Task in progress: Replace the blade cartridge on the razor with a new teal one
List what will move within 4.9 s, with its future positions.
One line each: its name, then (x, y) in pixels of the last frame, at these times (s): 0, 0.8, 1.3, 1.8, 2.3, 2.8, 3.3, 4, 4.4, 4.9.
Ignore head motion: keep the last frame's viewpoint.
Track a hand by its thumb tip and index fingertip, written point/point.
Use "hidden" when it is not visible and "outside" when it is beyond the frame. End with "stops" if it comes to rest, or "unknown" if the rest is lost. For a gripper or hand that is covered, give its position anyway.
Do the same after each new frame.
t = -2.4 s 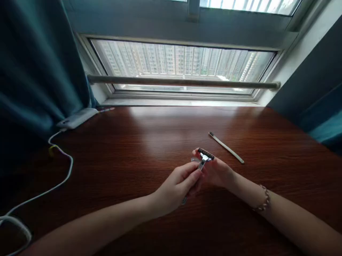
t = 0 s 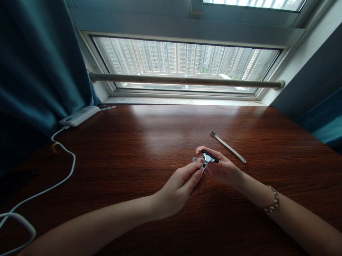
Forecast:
razor with grey handle and teal cartridge: (202, 170) (200, 171) (197, 169) (192, 170) (193, 169) (194, 170) (187, 163) (180, 147) (183, 148) (183, 149)
left hand: (205, 172)/(204, 184) (204, 171)/(207, 180) (200, 166)/(205, 173) (196, 160)/(202, 171) (199, 163)/(201, 172) (201, 165)/(201, 174) (190, 152)/(196, 159) (175, 143)/(184, 150) (179, 142)/(188, 151) (180, 141)/(189, 152)
right hand: (216, 163)/(197, 153) (216, 162)/(200, 151) (214, 162)/(199, 148) (207, 161)/(200, 150) (208, 163)/(198, 149) (210, 166)/(199, 155) (205, 159)/(197, 143) (145, 219)/(135, 212) (145, 200)/(143, 197) (149, 203)/(153, 200)

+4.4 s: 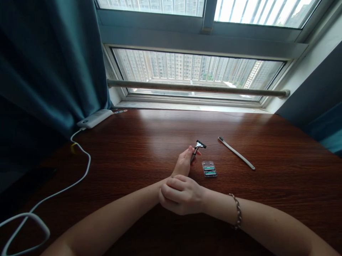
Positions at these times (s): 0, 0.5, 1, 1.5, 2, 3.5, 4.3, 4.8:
razor with grey handle and teal cartridge: (196, 151) (196, 152) (195, 154) (198, 164) (204, 166) (191, 156) (194, 159) (195, 159)
clear plastic blade cartridge case: (209, 169) (209, 169) (209, 169) (209, 169) (209, 169) (209, 169) (228, 157) (271, 146)
left hand: (192, 145)/(200, 155) (193, 145)/(200, 156) (193, 146)/(200, 156) (198, 152)/(207, 164) (206, 160)/(211, 168) (190, 147)/(194, 154) (195, 150)/(198, 157) (197, 151)/(199, 157)
right hand: (163, 200)/(160, 197) (166, 202)/(169, 200) (168, 216)/(185, 206) (213, 158)/(213, 149) (217, 160)/(211, 151) (216, 182)/(207, 146) (233, 166)/(226, 140) (276, 151)/(276, 130)

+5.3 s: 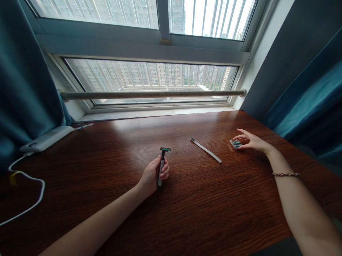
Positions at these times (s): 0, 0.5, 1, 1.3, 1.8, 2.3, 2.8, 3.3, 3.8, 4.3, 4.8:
razor with grey handle and teal cartridge: (162, 165) (162, 165) (161, 166) (166, 165) (221, 146) (227, 146) (228, 145) stops
white toothbrush with dark bristles: (206, 150) (206, 150) (205, 151) (224, 149) (234, 147) stops
left hand: (163, 156)/(166, 163) (162, 156)/(166, 163) (163, 156)/(166, 163) (169, 155)/(172, 162) (221, 138)/(224, 143) (226, 140)/(224, 139) (226, 142)/(220, 139) (221, 141)/(220, 138) (223, 142)/(222, 139) stops
right hand: (239, 148)/(237, 129) (237, 144)/(235, 127) (207, 153)/(209, 154) (226, 150)/(227, 152) (237, 150)/(237, 152) (235, 149)/(235, 149) (228, 152)/(229, 153) (230, 152)/(231, 152) (230, 151)/(231, 150) stops

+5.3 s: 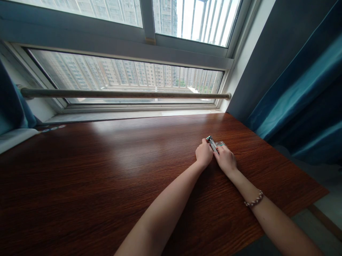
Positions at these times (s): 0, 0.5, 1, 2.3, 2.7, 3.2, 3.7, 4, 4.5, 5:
left hand: (209, 144)/(208, 142) (209, 144)/(210, 149) (196, 157)/(195, 166) (156, 213)/(166, 197) stops
right hand: (215, 152)/(216, 150) (212, 152)/(211, 150) (203, 162)/(201, 164) (140, 234)/(125, 215) (139, 233)/(124, 216) (140, 233)/(125, 215) stops

